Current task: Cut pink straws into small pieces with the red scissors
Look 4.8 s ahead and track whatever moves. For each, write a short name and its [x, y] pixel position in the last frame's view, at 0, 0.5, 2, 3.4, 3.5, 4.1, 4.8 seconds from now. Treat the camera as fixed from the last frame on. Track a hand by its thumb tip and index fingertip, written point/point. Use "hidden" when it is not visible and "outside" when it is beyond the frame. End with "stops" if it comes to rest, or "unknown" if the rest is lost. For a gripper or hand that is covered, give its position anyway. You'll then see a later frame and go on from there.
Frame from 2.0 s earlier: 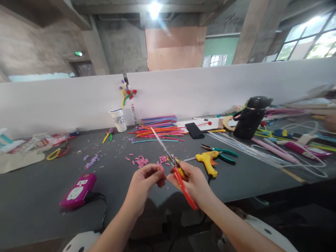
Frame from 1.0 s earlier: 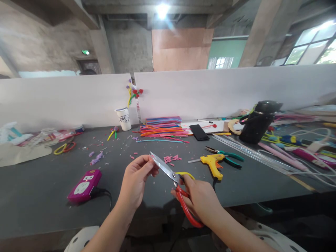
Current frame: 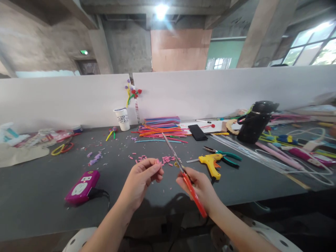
red-handled scissors: [183, 173] [179, 164] [174, 183] [181, 157] [181, 157] [183, 157] [177, 161]
small pink straw piece: [160, 164] [175, 181] [150, 158] [162, 164] hidden hidden hidden
small pink straw piece: hidden hidden hidden hidden hidden [144, 160] [168, 172]
left hand: [160, 165]/[160, 169] [175, 182]/[177, 183] [152, 161]/[152, 164] [159, 166]/[162, 168] [157, 163]/[160, 163] [145, 165]/[145, 168] [168, 173]/[166, 170]
right hand: [176, 179]/[182, 184] [172, 174]/[176, 177] [171, 191]/[178, 186] [180, 162]/[182, 165] [179, 162]/[182, 165] [182, 161]/[183, 164] [169, 168]/[171, 172]

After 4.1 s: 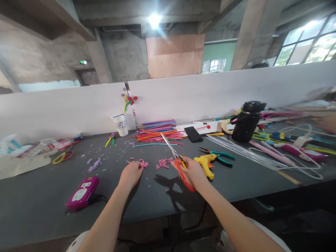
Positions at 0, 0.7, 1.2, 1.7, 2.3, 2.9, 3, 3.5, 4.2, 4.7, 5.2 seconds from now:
red-handled scissors: [177, 159] [171, 163] [170, 165] [171, 182] [167, 184] [167, 183] [167, 183] [167, 183] [166, 183] [166, 183] [177, 165]
small pink straw piece: [142, 165] [162, 174] [166, 178] [147, 162] [142, 160] [142, 159] [142, 160] [141, 159] [140, 159] [140, 159] [164, 175]
left hand: [142, 169]/[142, 172] [162, 175]/[161, 173] [166, 177]/[165, 178] [147, 164]/[147, 165] [143, 164]/[144, 165] [142, 164]/[144, 166] [142, 163]/[143, 166] [142, 163]/[143, 166] [142, 163]/[143, 165] [141, 162]/[143, 164] [164, 176]/[165, 180]
right hand: [176, 163]/[178, 166] [163, 171]/[166, 174] [164, 173]/[168, 175] [168, 190]/[174, 185] [164, 191]/[173, 186] [164, 190]/[173, 185] [164, 191]/[173, 185] [163, 190]/[173, 185] [163, 191]/[172, 187] [164, 190]/[173, 187] [167, 174]/[169, 177]

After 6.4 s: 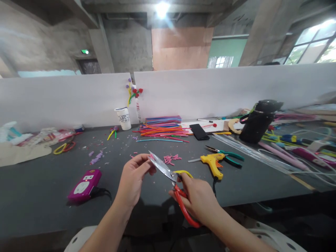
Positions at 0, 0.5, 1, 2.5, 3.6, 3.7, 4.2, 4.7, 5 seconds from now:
red-handled scissors: [175, 182] [175, 181] [174, 181] [183, 164] [175, 183] [175, 183] [175, 182] [184, 170] [185, 165]
small pink straw piece: [151, 157] [151, 156] [150, 156] [169, 169] [151, 156] [151, 156] [150, 155] [165, 165] [179, 183]
left hand: [153, 161]/[154, 161] [152, 159]/[153, 160] [152, 159]/[154, 158] [170, 172]/[169, 173] [152, 160]/[153, 161] [152, 160]/[153, 160] [152, 159]/[153, 160] [166, 169]/[166, 171] [179, 182]/[179, 185]
right hand: [173, 191]/[179, 185] [171, 189]/[179, 183] [171, 189]/[179, 186] [176, 176]/[180, 178] [173, 189]/[179, 185] [173, 189]/[180, 185] [172, 189]/[180, 187] [176, 178]/[180, 181] [177, 176]/[179, 178]

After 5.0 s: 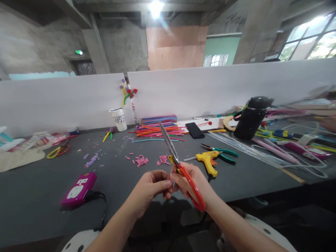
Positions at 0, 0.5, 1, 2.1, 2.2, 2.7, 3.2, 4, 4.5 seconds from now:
red-handled scissors: [178, 165] [175, 165] [171, 181] [170, 181] [170, 181] [174, 177] [177, 164] [173, 178] [171, 183]
small pink straw piece: [172, 183] [170, 180] [145, 157] [143, 158] [143, 158] [149, 161] [169, 180] [146, 159] [143, 157]
left hand: [172, 181]/[173, 185] [171, 183]/[172, 183] [146, 161]/[146, 161] [145, 161]/[145, 161] [145, 161]/[145, 161] [149, 163]/[150, 163] [171, 183]/[172, 186] [147, 160]/[147, 161] [145, 161]/[146, 161]
right hand: [170, 176]/[173, 177] [169, 174]/[175, 177] [168, 190]/[174, 183] [166, 189]/[175, 184] [166, 189]/[175, 185] [169, 184]/[177, 186] [170, 176]/[172, 177] [168, 192]/[174, 185] [170, 189]/[176, 184]

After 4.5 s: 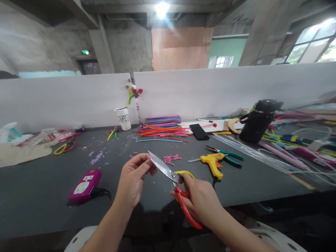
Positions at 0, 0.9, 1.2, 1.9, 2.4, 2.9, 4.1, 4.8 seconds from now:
red-handled scissors: [176, 183] [175, 182] [183, 177] [180, 165] [183, 161] [185, 159] [175, 184] [175, 183]
small pink straw piece: [150, 156] [149, 155] [153, 159] [175, 178] [175, 179] [171, 172] [151, 156] [150, 155]
left hand: [152, 160]/[153, 160] [151, 160]/[151, 159] [155, 162]/[154, 163] [173, 184]/[174, 184] [175, 184]/[174, 186] [173, 177]/[171, 180] [154, 161]/[154, 163] [152, 161]/[152, 160]
right hand: [175, 190]/[180, 185] [172, 189]/[181, 187] [175, 182]/[183, 188] [177, 179]/[178, 178] [178, 173]/[178, 175] [178, 171]/[176, 171] [174, 191]/[178, 188] [173, 189]/[180, 189]

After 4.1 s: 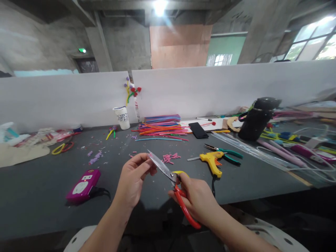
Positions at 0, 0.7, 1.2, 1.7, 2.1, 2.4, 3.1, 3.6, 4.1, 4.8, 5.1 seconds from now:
red-handled scissors: [174, 183] [175, 182] [178, 179] [185, 168] [183, 165] [184, 164] [175, 183] stops
small pink straw piece: [150, 155] [149, 154] [154, 160] [174, 175] [176, 180] [170, 174] [152, 157] [152, 156] [151, 155] [147, 155] [146, 154]
left hand: [153, 160]/[153, 162] [151, 160]/[152, 159] [155, 163]/[154, 163] [169, 179]/[171, 180] [177, 181]/[177, 182] [171, 176]/[170, 176] [154, 160]/[155, 161] [154, 160]/[154, 160] [152, 160]/[153, 160] [148, 159]/[149, 158] [147, 159]/[149, 157]
right hand: [173, 190]/[178, 187] [173, 187]/[179, 187] [173, 185]/[180, 186] [177, 177]/[178, 178] [174, 176]/[176, 178] [176, 174]/[177, 174] [171, 190]/[178, 187] stops

